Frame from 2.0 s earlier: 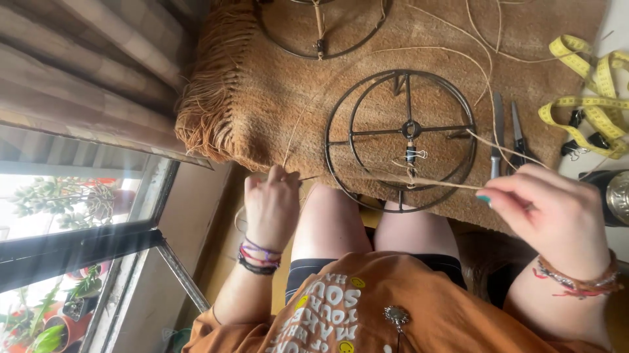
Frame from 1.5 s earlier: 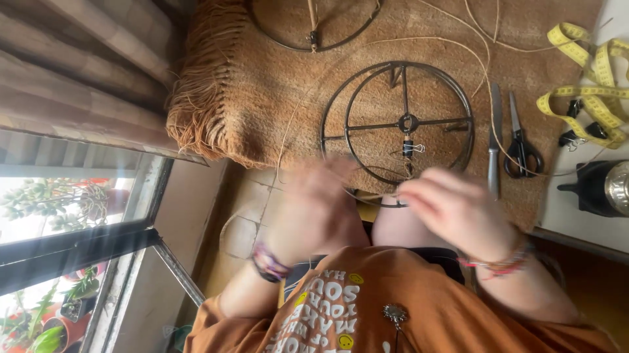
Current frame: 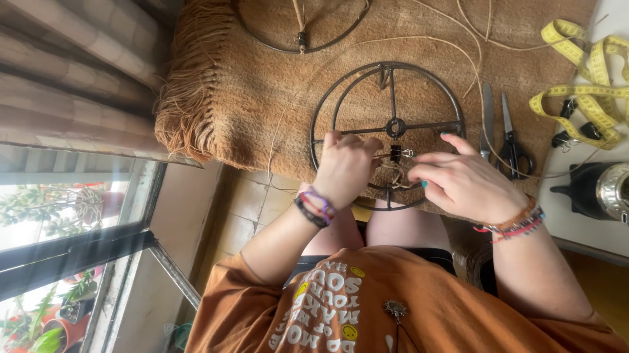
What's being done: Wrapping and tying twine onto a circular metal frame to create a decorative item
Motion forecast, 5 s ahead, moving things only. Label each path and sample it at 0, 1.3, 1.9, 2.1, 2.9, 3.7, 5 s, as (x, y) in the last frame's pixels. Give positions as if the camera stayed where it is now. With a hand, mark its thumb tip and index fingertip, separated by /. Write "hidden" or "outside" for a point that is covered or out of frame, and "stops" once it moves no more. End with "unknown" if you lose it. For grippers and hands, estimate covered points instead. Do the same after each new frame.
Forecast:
tan twine strand: (393, 184) (395, 180) (407, 190) (395, 206) (398, 181) (383, 192) (375, 178)
left hand: (376, 157)/(375, 148) (390, 190)/(390, 178) (381, 189)/(381, 177) (390, 213)/(387, 190) (398, 207)/(392, 174) (329, 199)/(339, 192) (276, 178)/(276, 180)
right hand: (431, 184)/(415, 178) (400, 191)/(400, 187) (442, 183)/(442, 183) (413, 204)/(415, 199) (416, 200)/(412, 196) (428, 189)/(432, 186) (460, 189)/(462, 187)

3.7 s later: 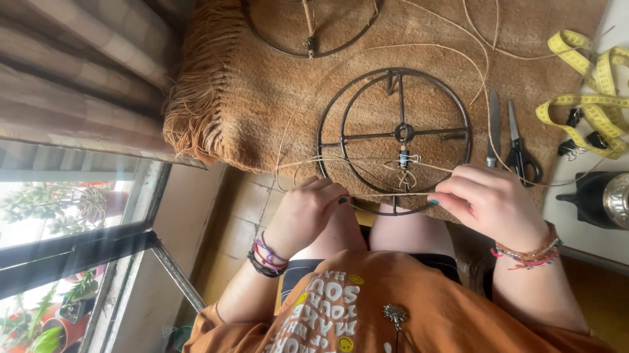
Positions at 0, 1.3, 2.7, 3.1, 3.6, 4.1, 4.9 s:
tan twine strand: (393, 195) (385, 181) (403, 209) (390, 188) (400, 173) (409, 182) (409, 208)
left hand: (340, 201)/(349, 194) (286, 178)/(286, 180) (381, 214)/(394, 179) (324, 180)/(330, 147) (347, 177)/(353, 151) (372, 175)/(376, 166) (395, 208)/(391, 179)
right hand: (438, 193)/(443, 191) (469, 195)/(472, 193) (422, 210)/(423, 208) (413, 204)/(404, 193) (433, 187)/(416, 177) (431, 196)/(428, 192) (433, 202)/(436, 198)

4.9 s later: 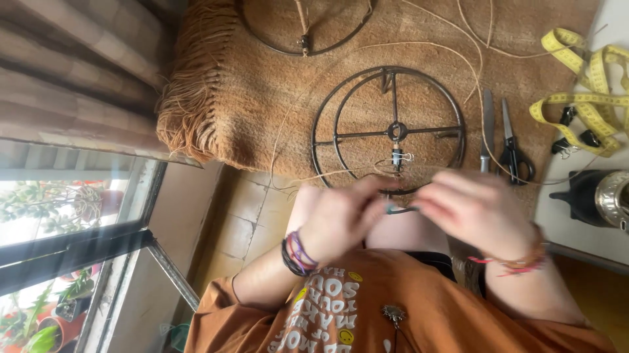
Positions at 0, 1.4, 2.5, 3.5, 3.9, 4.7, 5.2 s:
tan twine strand: (403, 206) (390, 191) (399, 182) (416, 183) (408, 207) (399, 215) (395, 212)
left hand: (389, 207)/(385, 177) (314, 184)/(320, 168) (379, 211)/(373, 203) (395, 186)/(394, 183) (401, 218)/(395, 204) (366, 215)/(370, 186) (374, 220)/(381, 193)
right hand: (427, 200)/(431, 196) (455, 201)/(460, 199) (414, 184)/(411, 178) (444, 170)/(452, 178) (427, 195)/(438, 195) (425, 196)/(437, 200) (421, 203)/(431, 202)

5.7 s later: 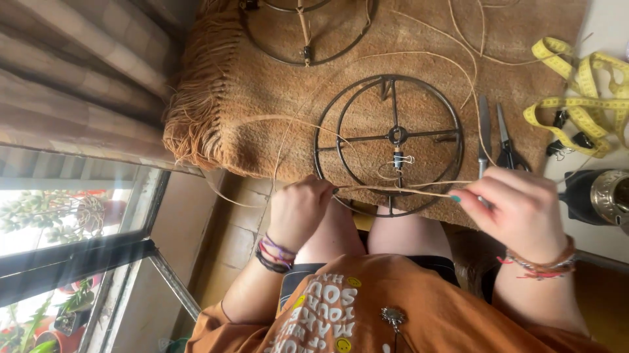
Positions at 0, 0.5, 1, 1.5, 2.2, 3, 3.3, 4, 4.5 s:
tan twine strand: (393, 189) (397, 202) (388, 207) (390, 180) (415, 176) (406, 200) (402, 185) (402, 214) (393, 187)
left hand: (337, 193)/(340, 191) (345, 198)/(351, 177) (360, 217)/(374, 182) (366, 166)/(370, 158) (386, 177)/(385, 174) (397, 219)/(405, 174) (343, 184)/(343, 176) (366, 223)/(375, 206) (335, 193)/(340, 184)
right hand: (453, 188)/(467, 196) (430, 197)/(445, 201) (401, 205)/(407, 204) (405, 180)/(413, 176) (451, 175)/(452, 178) (426, 200)/(434, 201) (462, 182)/(477, 195) (435, 206)/(451, 215) (456, 186)/(467, 197)

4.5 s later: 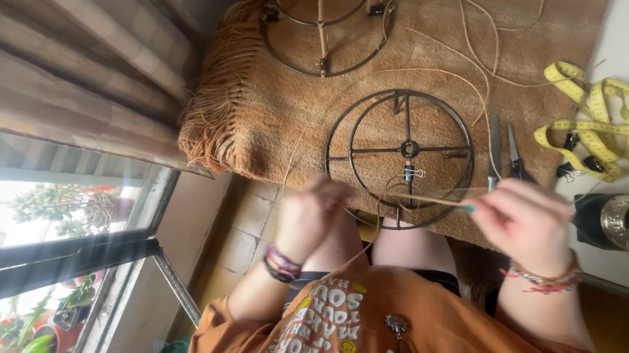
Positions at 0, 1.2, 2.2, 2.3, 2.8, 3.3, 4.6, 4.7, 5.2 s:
tan twine strand: (408, 196) (409, 202) (406, 205) (412, 209) (413, 206) (400, 201) (423, 219) (424, 209) (397, 206)
left hand: (350, 198)/(355, 190) (411, 209)/(400, 192) (408, 206)/(407, 203) (406, 208)/(404, 204) (401, 237)/(405, 210) (400, 245)/(406, 197) (405, 238)/(412, 217) (357, 207)/(367, 206) (320, 186)/(326, 174)
right hand: (470, 198)/(481, 210) (428, 205)/(428, 193) (416, 212)/(415, 206) (429, 214)/(431, 210) (433, 217)/(430, 214) (429, 218)/(432, 217) (443, 227)/(454, 230) (479, 218)/(488, 224) (460, 240)/(461, 231)

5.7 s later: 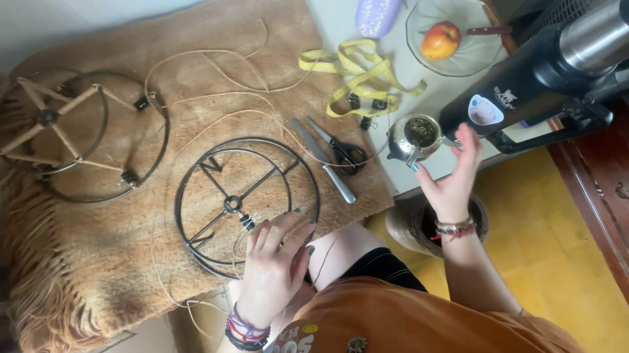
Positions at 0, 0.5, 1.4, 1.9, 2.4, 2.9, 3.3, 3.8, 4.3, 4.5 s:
tan twine strand: (239, 250) (245, 253) (245, 262) (241, 258) (242, 239) (265, 245) (274, 220) (260, 230) (258, 239) (254, 251)
metal-rimmed mate cup with straw: (415, 138) (411, 161) (405, 219) (391, 185) (424, 130) (392, 131) stops
left hand: (307, 251)/(312, 225) (328, 246)/(333, 222) (320, 255)/(324, 232) (323, 257)/(324, 235) (293, 252)/(296, 238) (264, 254)/(256, 249) (230, 259)/(228, 247) (194, 272)/(194, 278) (216, 275)/(212, 272) (265, 278)/(251, 253)
right hand: (416, 165)/(455, 131) (390, 185)/(439, 135) (390, 268)/(420, 159) (381, 235)/(405, 144) (405, 151)/(449, 118) (287, 245)/(275, 236) (329, 174)/(330, 185) (316, 173)/(348, 188) (304, 193)/(334, 209) (270, 240)/(301, 241)

